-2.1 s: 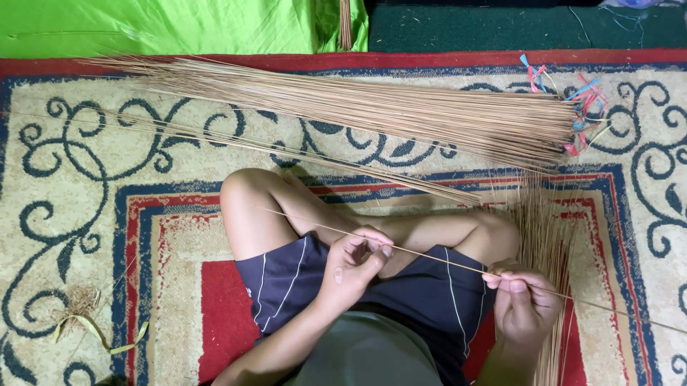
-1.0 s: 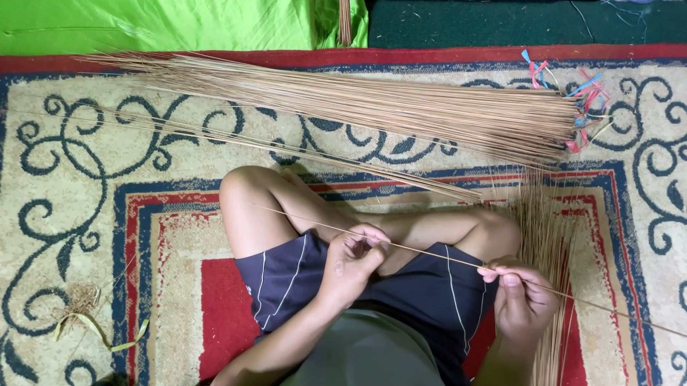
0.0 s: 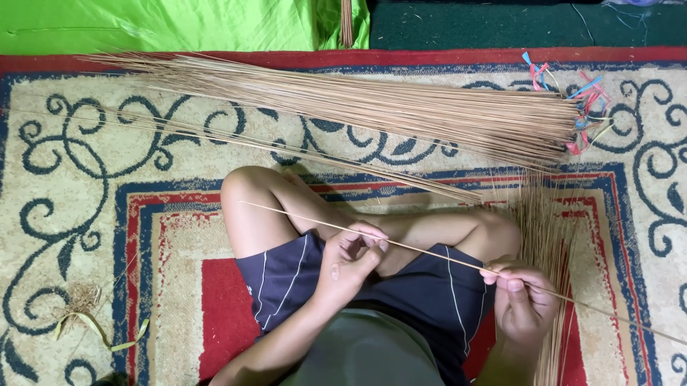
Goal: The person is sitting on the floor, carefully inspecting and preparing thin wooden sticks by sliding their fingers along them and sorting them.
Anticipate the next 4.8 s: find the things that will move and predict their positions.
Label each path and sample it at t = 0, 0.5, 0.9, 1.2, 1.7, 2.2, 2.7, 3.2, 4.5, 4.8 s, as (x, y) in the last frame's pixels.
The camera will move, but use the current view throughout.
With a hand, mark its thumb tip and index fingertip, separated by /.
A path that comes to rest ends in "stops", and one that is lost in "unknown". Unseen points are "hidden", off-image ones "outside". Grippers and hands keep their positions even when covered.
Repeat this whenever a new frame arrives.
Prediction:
left hand: (386, 242)/(386, 240) (364, 251)/(363, 249) (401, 252)/(393, 253) (405, 250)/(395, 250) (384, 265)/(382, 268) (389, 268)/(388, 262) (387, 259)/(384, 266) (373, 251)/(382, 260) (389, 260)/(383, 264) (388, 246)/(391, 254)
right hand: (513, 280)/(503, 274) (525, 280)/(516, 275) (538, 289)/(527, 283) (533, 288)/(521, 283) (514, 286)/(505, 279) (520, 282)/(511, 275) (523, 283)/(514, 278) (523, 283)/(514, 278) (520, 281)/(513, 276) (516, 282)/(508, 277)

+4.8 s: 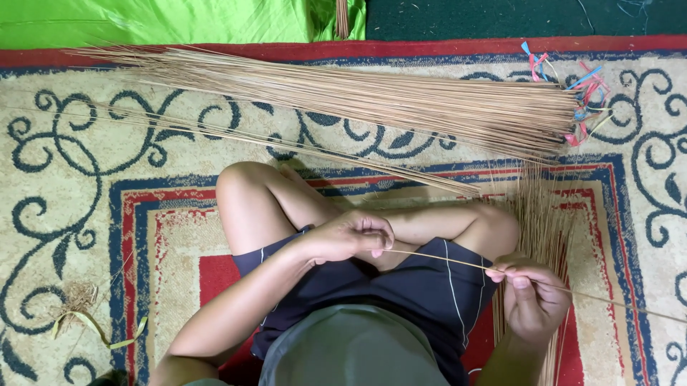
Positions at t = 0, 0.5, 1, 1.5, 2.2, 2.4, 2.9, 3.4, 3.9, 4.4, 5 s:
left hand: (388, 242)/(390, 250) (373, 238)/(383, 243) (377, 250)/(382, 257) (371, 220)/(366, 233) (368, 254)/(376, 252) (378, 254)/(374, 257) (383, 255)/(378, 255) (388, 251)/(379, 251) (386, 252)/(380, 250) (377, 242)/(371, 249) (384, 259)/(391, 250)

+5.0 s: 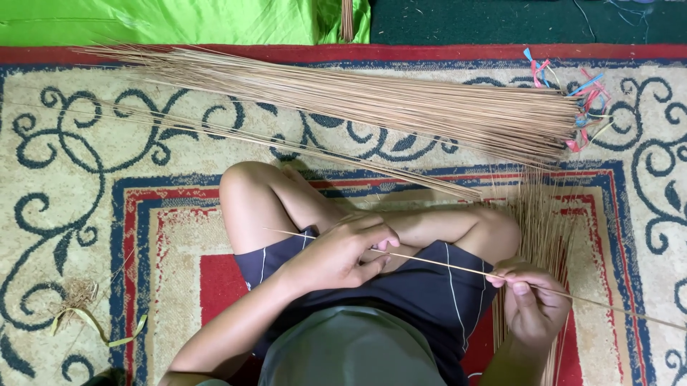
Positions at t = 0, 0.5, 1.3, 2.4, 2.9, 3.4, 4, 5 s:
thin wooden stick: (605, 307) (607, 307) (620, 313) (624, 315) (659, 324) (649, 315) (619, 308) (619, 312)
left hand: (388, 259)/(396, 249) (386, 251)/(389, 253) (365, 248)/(354, 266) (392, 251)/(401, 237) (386, 238)/(382, 244) (350, 218)/(353, 227) (388, 245)/(390, 241) (370, 230)/(377, 234)
right hand: (516, 283)/(507, 277) (514, 283)/(505, 277) (520, 283)/(510, 276) (524, 284)/(515, 276) (521, 286)/(504, 280) (523, 282)/(507, 277) (513, 282)/(502, 276) (489, 268)/(477, 260)

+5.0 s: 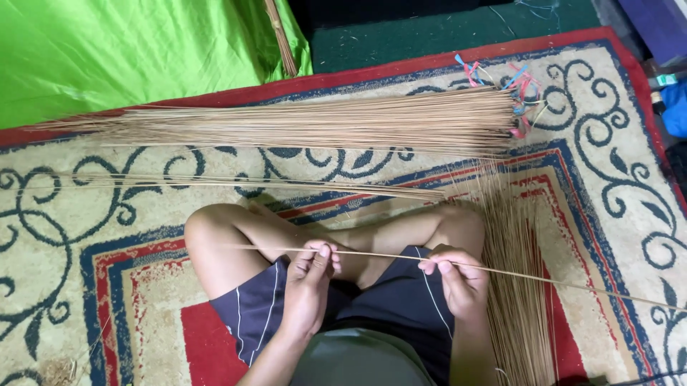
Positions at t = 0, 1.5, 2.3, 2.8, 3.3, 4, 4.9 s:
thin wooden stick: (558, 282) (526, 285) (378, 259) (361, 254) (344, 254) (274, 240) (220, 265)
left hand: (325, 249)/(333, 252) (278, 244)/(285, 254) (301, 247)/(311, 254) (306, 246)/(314, 253) (298, 243)/(312, 247) (278, 236)/(290, 239) (347, 274)/(351, 278)
right hand: (445, 264)/(433, 258) (507, 265)/(482, 258) (481, 267)/(462, 262) (487, 266)/(459, 258) (495, 264)/(471, 266) (515, 263)/(497, 263) (451, 279)/(427, 279)

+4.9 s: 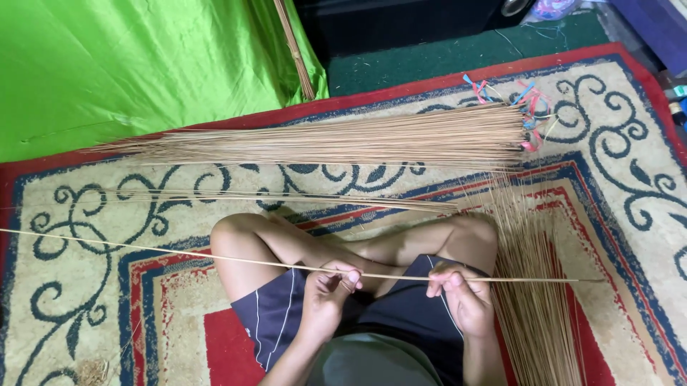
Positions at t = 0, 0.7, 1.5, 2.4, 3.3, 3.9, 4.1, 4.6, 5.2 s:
thin wooden stick: (242, 261) (207, 238) (207, 238) (188, 238) stops
left hand: (357, 272)/(360, 277) (324, 263)/(325, 268) (314, 255)/(313, 271) (281, 244)/(285, 249) (281, 243)/(285, 249) (285, 244)/(288, 249) (282, 243)/(287, 250) stops
right hand: (456, 277)/(434, 278) (493, 275)/(474, 278) (493, 269)/(476, 273) (486, 276)/(484, 262) (481, 279)/(481, 274) (480, 276)/(481, 276) (480, 273)/(477, 272) (476, 281)/(471, 273) (476, 276)/(472, 273)

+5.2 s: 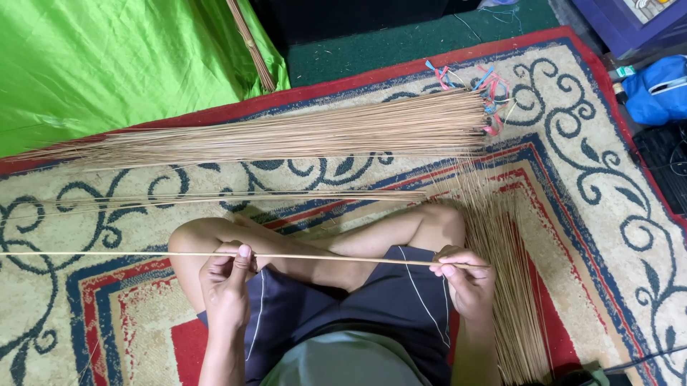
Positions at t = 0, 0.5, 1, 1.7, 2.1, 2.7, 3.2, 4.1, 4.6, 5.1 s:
thin wooden stick: (131, 253) (127, 248) (126, 241) (120, 262) (116, 279) (118, 283) (115, 280) (117, 266) (133, 220) (175, 187)
left hand: (245, 246)/(252, 261) (237, 248)/(246, 258) (240, 249)/(247, 256) (254, 256)/(261, 256) (264, 266)/(269, 267) (269, 266)/(274, 268) (271, 264)/(275, 267) (271, 256)/(276, 259) (254, 216)/(260, 213) (234, 182)/(235, 185)
right hand: (445, 265)/(441, 262) (450, 273)/(447, 270) (453, 276)/(451, 272) (430, 261)/(435, 260) (433, 252)/(434, 252) (435, 250)/(434, 248) (434, 252)/(431, 252) (428, 255)/(442, 238) (432, 222)/(432, 216) (444, 194)/(447, 187)

